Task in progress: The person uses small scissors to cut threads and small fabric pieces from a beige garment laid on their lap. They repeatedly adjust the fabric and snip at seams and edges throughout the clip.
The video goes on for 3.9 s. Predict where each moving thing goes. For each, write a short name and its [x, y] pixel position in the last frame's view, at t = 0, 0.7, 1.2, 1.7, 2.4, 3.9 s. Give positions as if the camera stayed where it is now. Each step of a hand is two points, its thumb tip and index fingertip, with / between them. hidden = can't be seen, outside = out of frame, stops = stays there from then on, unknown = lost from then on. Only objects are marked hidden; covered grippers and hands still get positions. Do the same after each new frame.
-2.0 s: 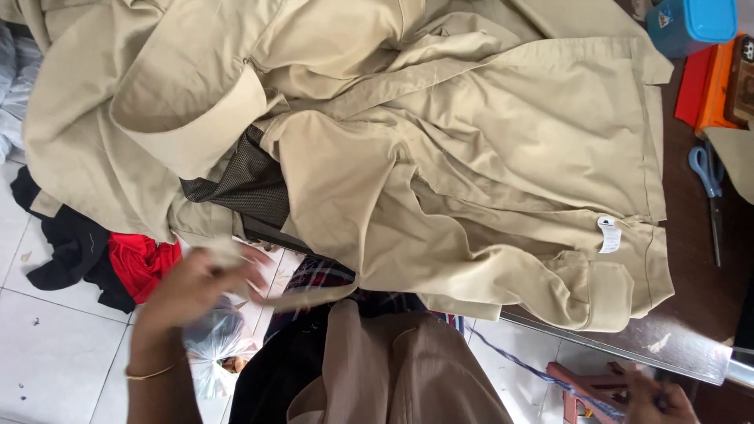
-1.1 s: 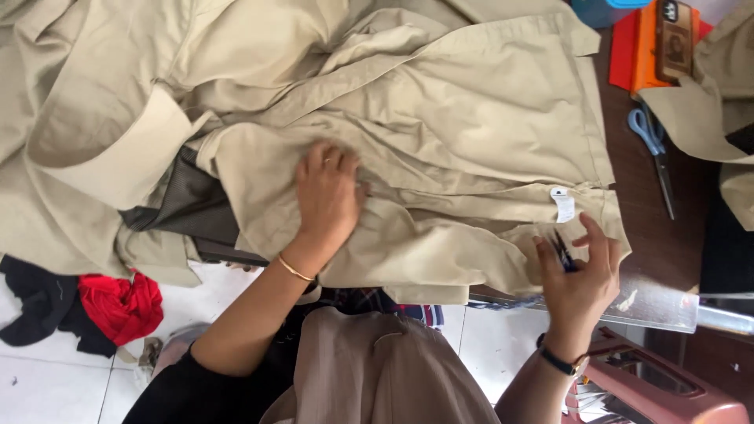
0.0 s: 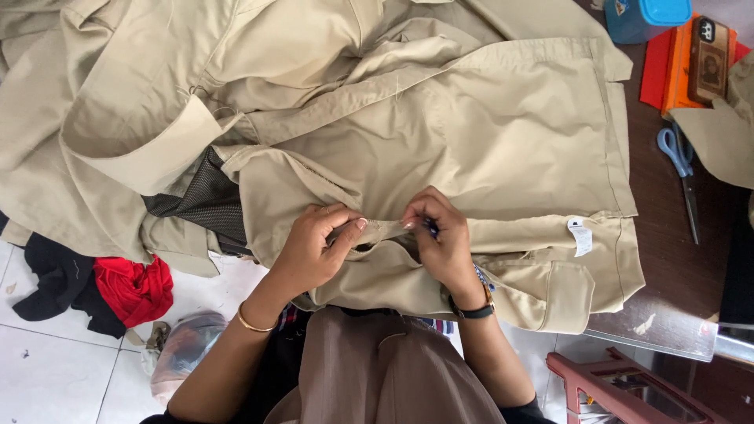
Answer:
beige collared shirt: [383, 147] [420, 148] [403, 145] [406, 152] [411, 170] [412, 160]
small thread snips with blue patterned lanyard: [430, 226] [588, 378] [677, 236] [732, 251] [617, 233] [488, 158]
left hand: [363, 221]/[369, 230] [358, 258]/[372, 257] [278, 170]/[230, 138] [221, 194]/[219, 211] [352, 209]/[353, 180] [291, 178]/[280, 153]
right hand: [405, 216]/[404, 222] [551, 363]/[580, 393] [657, 218]/[654, 225] [710, 234]/[712, 238] [606, 235]/[603, 215] [467, 155]/[467, 153]

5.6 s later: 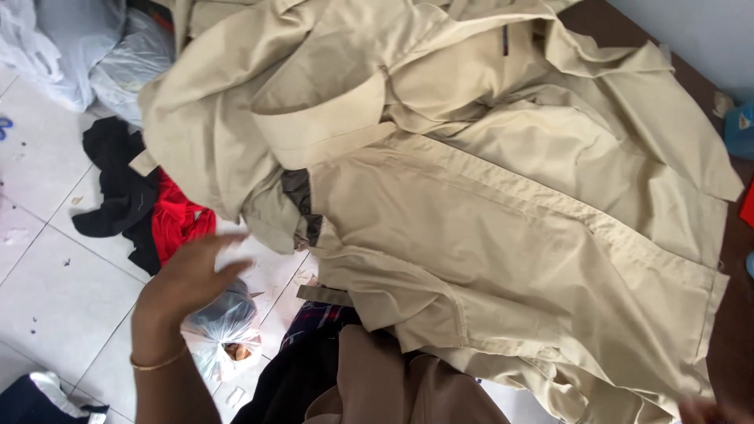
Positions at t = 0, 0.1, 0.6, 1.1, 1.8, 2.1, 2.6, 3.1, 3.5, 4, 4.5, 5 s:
small thread snips with blue patterned lanyard: hidden hidden [394, 169] [379, 163] [405, 157] [462, 166] [455, 171] [449, 172] [409, 177] [408, 177] [438, 176] [442, 170]
left hand: [252, 258]/[253, 228] [279, 224]/[269, 196] [342, 158]/[338, 152] [291, 126]/[301, 136] [340, 225]/[332, 203] [305, 233]/[306, 232] [372, 192]/[372, 164] [389, 156]/[386, 161] [390, 155]/[386, 162] [386, 157]/[386, 162] [390, 158]/[390, 162] [391, 152]/[384, 159]
right hand: [674, 381]/[684, 386] [636, 341]/[653, 329] [382, 162]/[386, 157] [366, 167]/[375, 160] [396, 157]/[403, 161] [476, 137]/[468, 147] [462, 142]/[454, 145] [435, 170]/[437, 174] [400, 184]/[417, 185] [401, 179]/[412, 184] [426, 174]/[431, 176] [431, 170]/[435, 176]

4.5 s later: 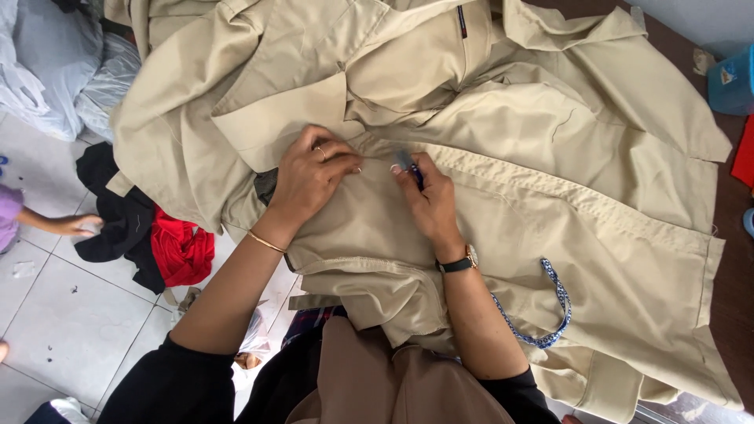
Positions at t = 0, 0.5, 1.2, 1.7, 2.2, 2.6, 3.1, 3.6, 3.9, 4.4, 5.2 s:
small thread snips with blue patterned lanyard: [411, 170] [415, 163] [420, 156] [418, 161] [415, 160] [414, 162] [381, 176] [355, 176] [353, 178] [367, 171] [392, 167]
left hand: [359, 157]/[361, 161] [362, 151]/[356, 158] [244, 309]/[248, 307] [360, 129]/[358, 109] [329, 97]/[326, 107] [266, 186]/[264, 202] [309, 160]/[311, 176] [316, 168]/[319, 184] [318, 168]/[321, 185] [333, 201]/[334, 216] [353, 140]/[357, 123]
right hand: [399, 169]/[405, 171] [403, 165]/[408, 170] [408, 160]/[412, 169] [408, 161]/[408, 169] [406, 162]/[408, 168] [403, 162]/[406, 170] [365, 183]/[380, 171] [342, 181]/[362, 180] [341, 182]/[361, 181] [355, 172]/[368, 174] [377, 173]/[387, 169]

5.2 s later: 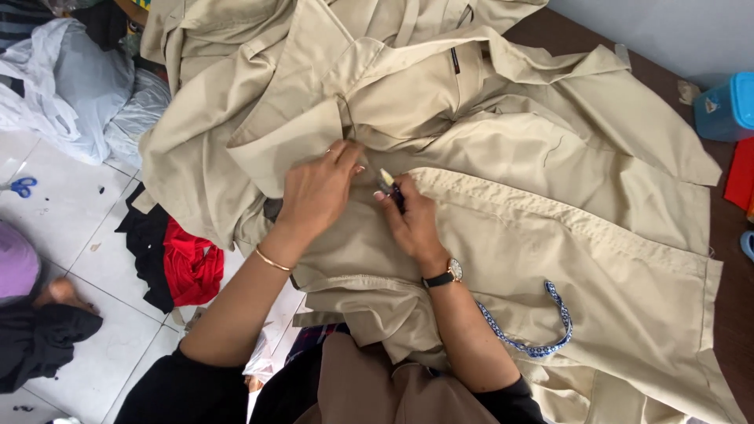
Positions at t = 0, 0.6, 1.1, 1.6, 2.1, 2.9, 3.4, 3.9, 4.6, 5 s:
small thread snips with blue patterned lanyard: [392, 191] [372, 199] [374, 198] [373, 195] [395, 187] [379, 204] [372, 207] [381, 207] [369, 199] [369, 198]
left hand: [356, 166]/[360, 151] [353, 167]/[357, 158] [350, 163]/[348, 157] [348, 161]/[344, 156] [351, 170]/[349, 160] [348, 178]/[350, 173] [343, 184]/[338, 212] [342, 186]/[337, 221] [352, 181]/[340, 178] [352, 181]/[339, 176]
right hand: [378, 196]/[388, 192] [363, 205]/[377, 198] [366, 204]/[379, 199] [368, 201]/[379, 197] [388, 191]/[382, 203] [369, 206]/[372, 211] [363, 207]/[373, 209] [371, 203]/[374, 212] [362, 207]/[375, 202] [365, 205]/[377, 204]

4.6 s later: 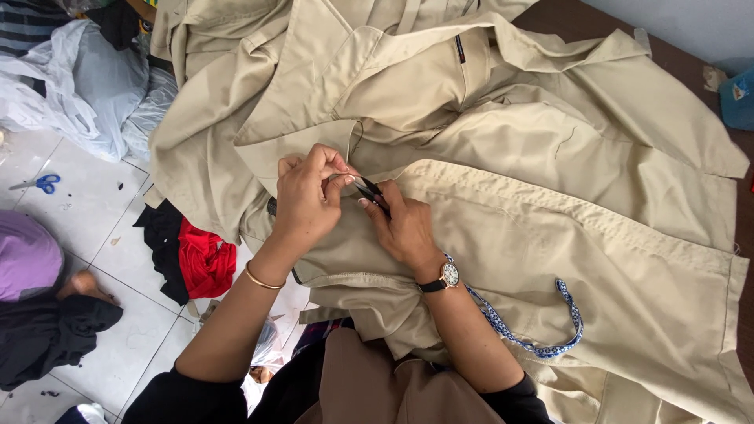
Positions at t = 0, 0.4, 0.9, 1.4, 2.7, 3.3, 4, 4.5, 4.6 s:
beige collared shirt: [474, 198] [473, 199] [475, 198] [471, 198] [474, 205] [469, 212] [461, 214] stops
small thread snips with blue patterned lanyard: [370, 192] [370, 191] [390, 186] [379, 202] [392, 214] [450, 198] [397, 205] [392, 202] [390, 205]
left hand: [351, 174]/[339, 170] [352, 174]/[339, 169] [356, 178]/[346, 167] [336, 174]/[341, 191] [345, 213]/[325, 184] [326, 204]/[314, 209] [325, 218]/[326, 215] stops
right hand: [362, 201]/[376, 196] [366, 198]/[378, 197] [384, 187]/[379, 195] [364, 202]/[369, 207] [359, 207]/[353, 202] [433, 192]/[427, 182] [360, 213]/[358, 205] stops

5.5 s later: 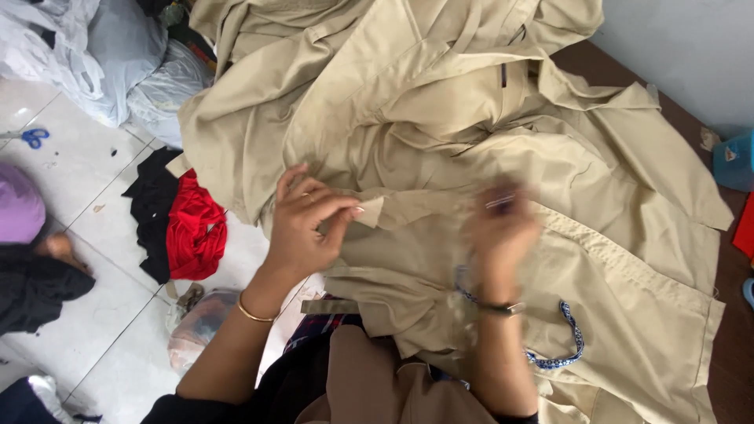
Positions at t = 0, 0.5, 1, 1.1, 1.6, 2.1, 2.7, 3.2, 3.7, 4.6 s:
small thread snips with blue patterned lanyard: [501, 200] [317, 359] [415, 230] [409, 227] [407, 223] [413, 218] [410, 212] [426, 211] [419, 223] [397, 250]
left hand: [360, 205]/[358, 208] [356, 205]/[355, 205] [355, 212]/[357, 215] [354, 214]/[355, 217] [356, 219]/[354, 223] [360, 222]/[355, 222] [364, 220]/[368, 231] [365, 223]/[361, 227] [368, 227]/[361, 228] [375, 223]/[367, 226]
right hand: [493, 198]/[491, 190] [298, 373]/[330, 369] [385, 214]/[382, 204] [382, 213]/[377, 210] [411, 211]/[407, 200] [384, 217]/[385, 208] [383, 221]/[388, 225] [402, 212]/[391, 219] [391, 227]/[387, 222] [400, 237]/[398, 226]

